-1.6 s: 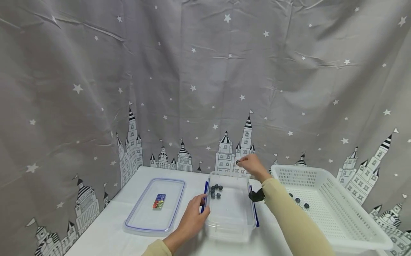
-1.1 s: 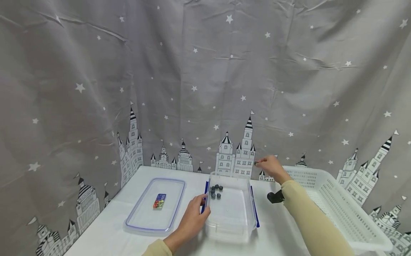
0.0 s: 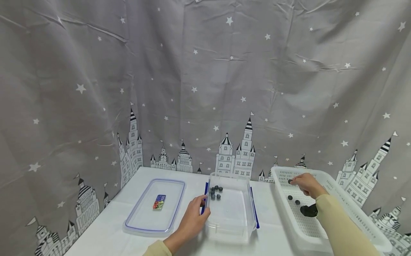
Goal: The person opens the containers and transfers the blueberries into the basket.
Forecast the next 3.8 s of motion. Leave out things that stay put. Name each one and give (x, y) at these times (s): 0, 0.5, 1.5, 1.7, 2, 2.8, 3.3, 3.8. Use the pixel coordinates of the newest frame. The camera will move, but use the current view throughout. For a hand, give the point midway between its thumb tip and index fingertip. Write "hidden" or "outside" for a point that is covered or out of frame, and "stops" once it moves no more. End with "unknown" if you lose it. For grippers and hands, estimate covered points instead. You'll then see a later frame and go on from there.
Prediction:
blueberry: (290, 181) (296, 197) hidden hidden hidden (298, 202) stops
right hand: (283, 182) (290, 198) (263, 172) (253, 171) (239, 173) (215, 180) (213, 189) (214, 193)

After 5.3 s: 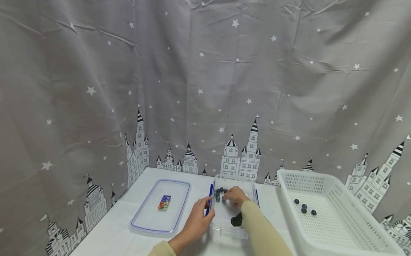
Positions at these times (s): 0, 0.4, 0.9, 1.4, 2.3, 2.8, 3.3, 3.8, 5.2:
blueberry: (223, 199) (223, 196) (232, 184) (251, 176) (290, 181) (306, 195) (313, 209) (305, 216) (305, 216)
right hand: (216, 199) (216, 195) (224, 184) (243, 177) (282, 180) (298, 197) (310, 208) (302, 203) (238, 177)

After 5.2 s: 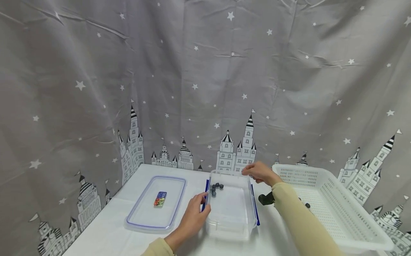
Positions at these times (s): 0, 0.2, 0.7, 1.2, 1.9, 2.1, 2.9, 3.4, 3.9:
blueberry: (214, 194) (214, 194) (214, 194) (214, 194) (214, 194) (214, 194) (214, 195) (217, 191) (225, 181)
right hand: (234, 173) (227, 175) (215, 181) (211, 189) (210, 194) (209, 194) (210, 195) (211, 192) (218, 182)

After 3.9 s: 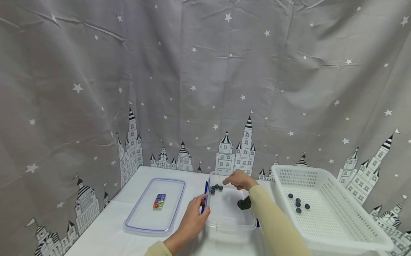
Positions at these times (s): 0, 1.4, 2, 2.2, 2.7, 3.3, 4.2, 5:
blueberry: (224, 183) (275, 168) (292, 184) (295, 191) (300, 201) (303, 203) stops
right hand: (217, 184) (267, 169) (287, 186) (291, 192) (296, 201) (287, 194) (251, 170) (222, 176)

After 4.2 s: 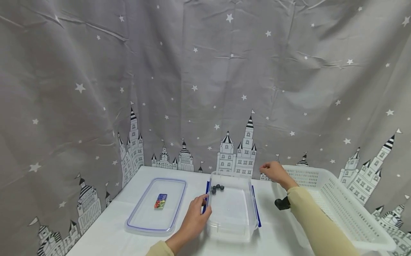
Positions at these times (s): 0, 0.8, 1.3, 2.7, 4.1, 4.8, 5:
right hand: (252, 170) (223, 176) (218, 182) (216, 191) (216, 191) (214, 184) (215, 182)

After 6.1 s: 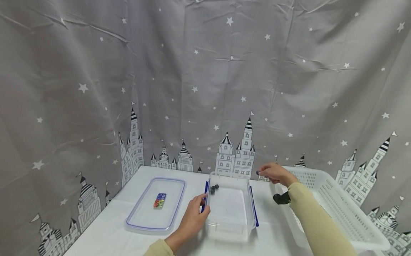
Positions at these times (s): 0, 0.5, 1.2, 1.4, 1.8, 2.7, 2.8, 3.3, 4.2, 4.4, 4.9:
blueberry: (258, 173) (276, 175) (295, 188) (298, 192) (301, 200) (320, 229) stops
right hand: (251, 174) (268, 176) (288, 190) (291, 194) (295, 202) (276, 185) (270, 180) (246, 174) (216, 178) (213, 181) (210, 189)

